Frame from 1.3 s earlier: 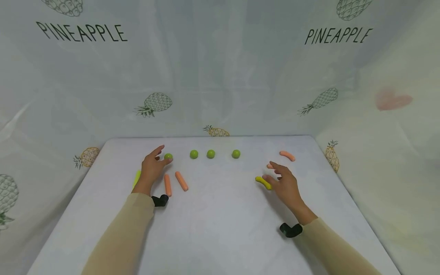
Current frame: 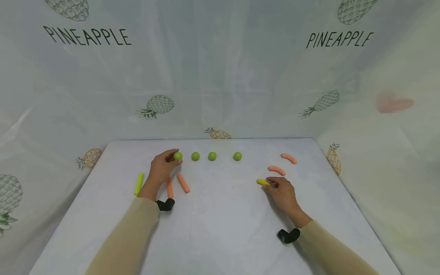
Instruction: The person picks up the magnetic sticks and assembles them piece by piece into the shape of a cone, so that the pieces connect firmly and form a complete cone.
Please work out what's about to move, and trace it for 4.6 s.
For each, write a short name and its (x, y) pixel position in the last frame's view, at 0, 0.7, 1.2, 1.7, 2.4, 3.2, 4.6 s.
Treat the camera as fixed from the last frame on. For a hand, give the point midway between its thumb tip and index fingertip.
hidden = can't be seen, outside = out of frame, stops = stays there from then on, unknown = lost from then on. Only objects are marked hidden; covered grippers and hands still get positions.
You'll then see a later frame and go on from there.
green magnetic ball: (177, 156) (222, 183) (227, 184) (228, 184) (228, 183) (228, 184) (232, 186)
yellow curved magnetic stick: (264, 183) (264, 183) (252, 181) (241, 182) (238, 186) (225, 198) (222, 192)
left hand: (179, 157) (224, 186) (230, 187) (231, 186) (231, 185) (225, 189) (225, 196)
right hand: (269, 185) (267, 186) (255, 184) (243, 185) (241, 190) (232, 196) (281, 167)

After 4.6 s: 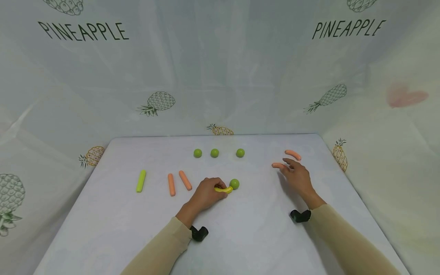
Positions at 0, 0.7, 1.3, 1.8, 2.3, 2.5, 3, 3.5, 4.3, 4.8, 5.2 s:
yellow curved magnetic stick: (224, 190) (224, 189) (224, 189) (224, 189) (224, 189) (224, 190) (224, 190) (223, 190) (227, 193) (233, 195) (236, 197)
pink curved magnetic stick: (279, 166) (273, 168) (273, 168) (272, 167) (272, 166) (271, 166) (254, 168) (242, 173) (238, 174) stops
left hand: (227, 194) (227, 192) (227, 193) (227, 193) (227, 193) (227, 193) (227, 194) (227, 194) (232, 196) (238, 199) (240, 200)
right hand: (285, 164) (278, 170) (273, 171) (273, 168) (274, 163) (273, 162) (257, 162) (244, 169) (241, 173) (246, 179) (243, 187)

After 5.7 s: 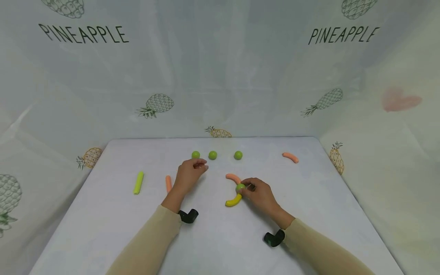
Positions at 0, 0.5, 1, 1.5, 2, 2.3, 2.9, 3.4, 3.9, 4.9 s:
green magnetic ball: (195, 155) (195, 155) (196, 155) (197, 156) (200, 156) (205, 158) (219, 171) (221, 176) (224, 177) (224, 178)
left hand: (207, 166) (197, 152) (196, 153) (198, 156) (200, 156) (206, 159) (220, 172) (224, 177) stops

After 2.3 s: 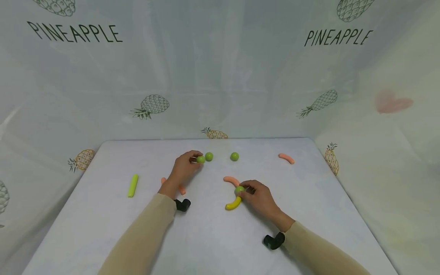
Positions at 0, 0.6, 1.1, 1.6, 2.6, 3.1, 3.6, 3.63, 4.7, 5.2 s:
green magnetic ball: (240, 190) (240, 191) (240, 191) (240, 191) (238, 195) (235, 199) (229, 202) (229, 202) (221, 195) hidden
yellow curved magnetic stick: (234, 205) (234, 205) (234, 205) (235, 205) (230, 208) (224, 210) (222, 208) (222, 208) hidden (203, 189)
pink curved magnetic stick: (232, 180) (232, 180) (232, 180) (233, 181) (233, 183) (231, 185) (229, 188) (229, 188) (233, 193) (233, 194)
green magnetic ball: (201, 160) (215, 172) (217, 178) (220, 178) (221, 179) (221, 179) (221, 180) (221, 180) (233, 183) (234, 183)
left hand: (202, 161) (216, 174) (220, 179) (223, 181) (223, 180) (222, 189) (226, 212) (226, 212) (232, 198) (235, 202)
right hand: (241, 193) (240, 193) (241, 193) (241, 193) (238, 197) (237, 201) (233, 206) (233, 206) (243, 196) (247, 193)

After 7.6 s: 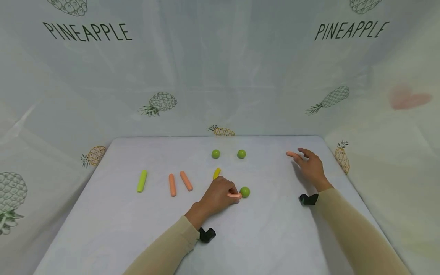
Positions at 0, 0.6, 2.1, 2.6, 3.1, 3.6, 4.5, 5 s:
pink curved magnetic stick: (294, 155) (287, 158) (279, 166) (255, 179) (249, 179) (245, 180) (247, 180) (250, 181)
right hand: (300, 153) (294, 156) (282, 161) (257, 175) (251, 178) (248, 180) (251, 181) (253, 183)

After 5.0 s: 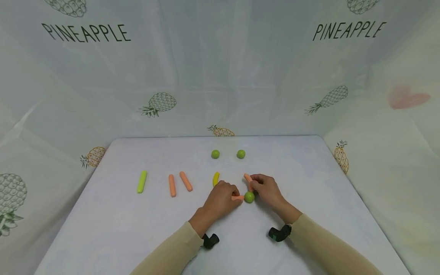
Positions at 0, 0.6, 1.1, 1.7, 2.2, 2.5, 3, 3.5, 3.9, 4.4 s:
left hand: (242, 202) (244, 203) (244, 203) (238, 195) (226, 187) (227, 189) (226, 184) (223, 176) (221, 173) (215, 159)
right hand: (252, 183) (253, 182) (251, 182) (252, 186) (251, 193) (251, 192) (251, 192) (249, 194) stops

